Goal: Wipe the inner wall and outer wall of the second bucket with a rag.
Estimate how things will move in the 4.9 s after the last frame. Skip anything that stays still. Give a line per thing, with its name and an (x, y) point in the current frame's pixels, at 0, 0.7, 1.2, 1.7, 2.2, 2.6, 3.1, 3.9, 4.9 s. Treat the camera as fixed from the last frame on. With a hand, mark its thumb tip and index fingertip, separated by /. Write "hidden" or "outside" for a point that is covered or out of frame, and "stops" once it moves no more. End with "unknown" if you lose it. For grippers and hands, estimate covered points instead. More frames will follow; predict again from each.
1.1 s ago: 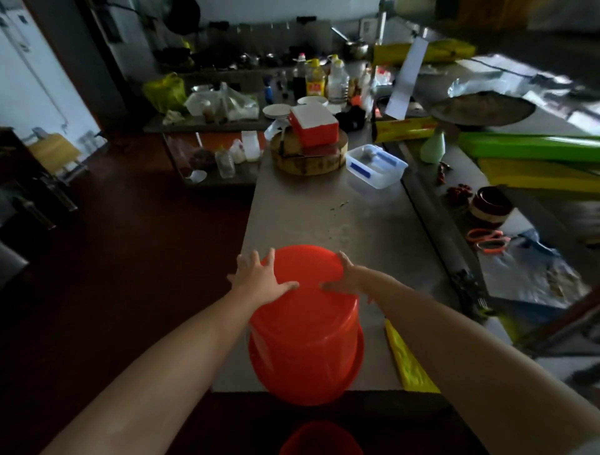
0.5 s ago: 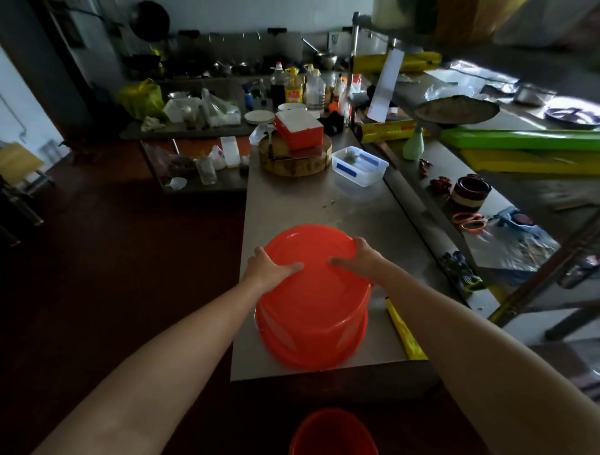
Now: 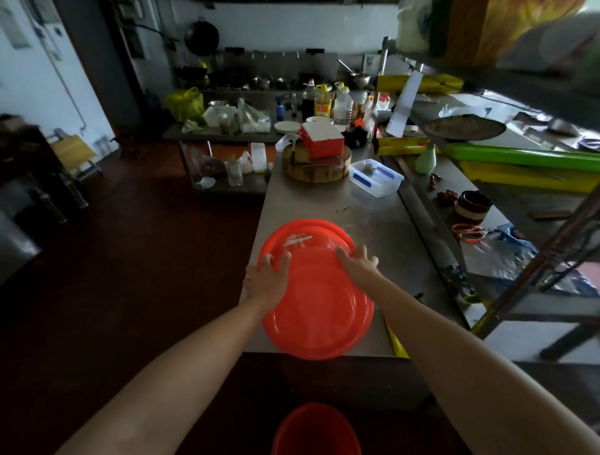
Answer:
red plastic bucket with green-grip wire handle: (314, 291) (316, 323) (310, 325) (319, 378) (335, 401) outside outside outside outside
left hand: (286, 257)/(274, 260) (312, 323)/(286, 287) (323, 282)/(311, 249) (334, 337)/(322, 304) (340, 399)/(326, 363) outside/(360, 435) outside/(400, 424) outside (410, 448)/(413, 444)
right hand: (337, 247)/(348, 253) (314, 324)/(332, 278) (349, 291)/(358, 274) (369, 299)/(380, 292) (376, 306)/(381, 315) (382, 357)/(389, 366) outside outside (454, 451)/(448, 452)

